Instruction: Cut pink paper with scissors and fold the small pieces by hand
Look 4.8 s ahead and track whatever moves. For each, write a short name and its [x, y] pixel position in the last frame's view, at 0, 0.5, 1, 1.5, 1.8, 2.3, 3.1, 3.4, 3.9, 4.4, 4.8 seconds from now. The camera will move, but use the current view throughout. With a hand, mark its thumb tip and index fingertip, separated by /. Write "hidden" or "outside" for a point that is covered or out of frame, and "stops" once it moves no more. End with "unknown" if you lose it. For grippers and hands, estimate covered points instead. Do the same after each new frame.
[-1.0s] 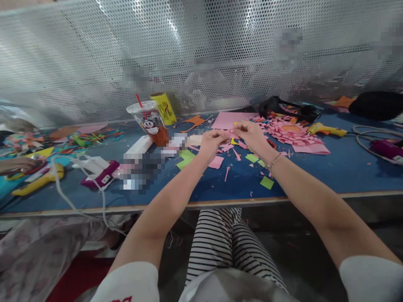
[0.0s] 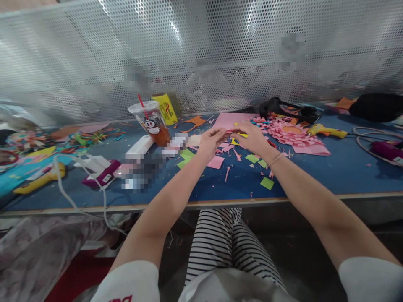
left hand: [226, 130]/[225, 130] [228, 139]/[228, 129] [229, 138]/[227, 134] [227, 136]/[227, 133] [229, 132]/[227, 132] [230, 136]/[227, 132] stops

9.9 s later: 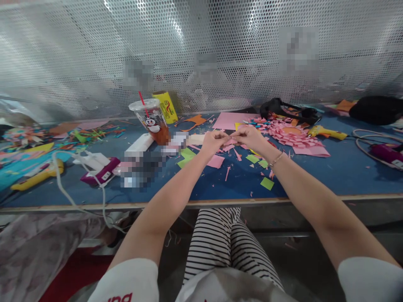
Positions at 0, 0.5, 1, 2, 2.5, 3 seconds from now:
small pink paper piece: [230, 136] [230, 134] [232, 133] [222, 134] [216, 124] [214, 123]
scissors with yellow and red handles: [271, 145] [271, 145] [271, 145] [257, 148] [246, 129] [237, 138]
left hand: [232, 137]/[229, 139] [231, 134]/[228, 136] [230, 136]/[230, 136] [223, 134]/[220, 132] [219, 128]/[215, 124] [217, 124]/[211, 129]
right hand: [231, 138]/[230, 138] [234, 135]/[234, 133] [236, 132]/[231, 132] [258, 149]/[259, 147] [243, 137]/[248, 131] [231, 139]/[236, 144]

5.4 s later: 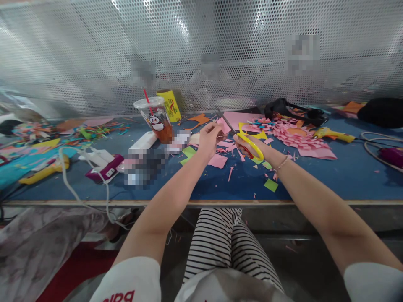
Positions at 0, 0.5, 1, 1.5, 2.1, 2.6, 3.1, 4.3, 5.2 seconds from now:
small pink paper piece: [222, 126] [223, 126] [227, 131] [234, 133] [234, 134] [235, 137] [234, 135] [234, 136] [234, 132]
scissors with yellow and red handles: [239, 137] [254, 139] [263, 140] [274, 142] stops
left hand: [224, 125]/[220, 131] [224, 123]/[219, 131] [229, 129]/[226, 131] [235, 134]/[229, 133] [233, 134]/[233, 134] [234, 140]/[233, 135] [228, 136]/[232, 134] [232, 136]/[232, 140] [231, 132]/[232, 132]

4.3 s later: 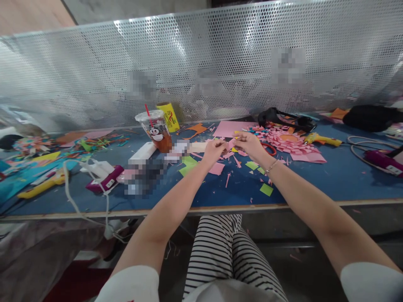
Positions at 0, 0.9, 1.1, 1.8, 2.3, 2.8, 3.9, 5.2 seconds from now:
right hand: [232, 142]/[233, 137] [233, 144]/[232, 136] [233, 144]/[232, 136] [235, 143]/[233, 139] [233, 141]/[231, 141] [233, 142]/[234, 143] [230, 142]/[230, 143] [230, 142]/[231, 145]

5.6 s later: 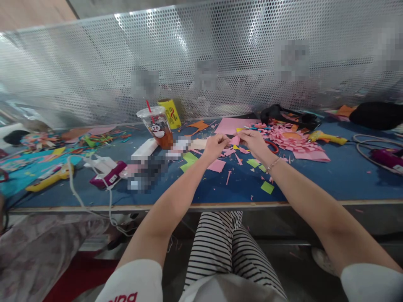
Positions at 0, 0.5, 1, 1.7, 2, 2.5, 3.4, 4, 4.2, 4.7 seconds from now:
small pink paper piece: [234, 140] [232, 137] [232, 137] [226, 139] stops
scissors with yellow and red handles: [270, 147] [270, 147] [270, 147] [262, 149] [261, 148] [245, 138] [240, 142] [240, 142] [240, 142] [242, 138]
left hand: [231, 141]/[229, 144] [228, 140]/[228, 142] [231, 143]/[229, 139] [226, 139]/[224, 138] [225, 137]/[223, 138] [221, 134]/[221, 137] [221, 135]/[221, 137] [221, 135]/[220, 138] stops
right hand: [237, 133]/[237, 138] [232, 138]/[236, 141] [234, 140]/[234, 144] [260, 148]/[262, 147] [259, 146]/[262, 145] [243, 139]/[240, 143] [237, 143]/[237, 149] unknown

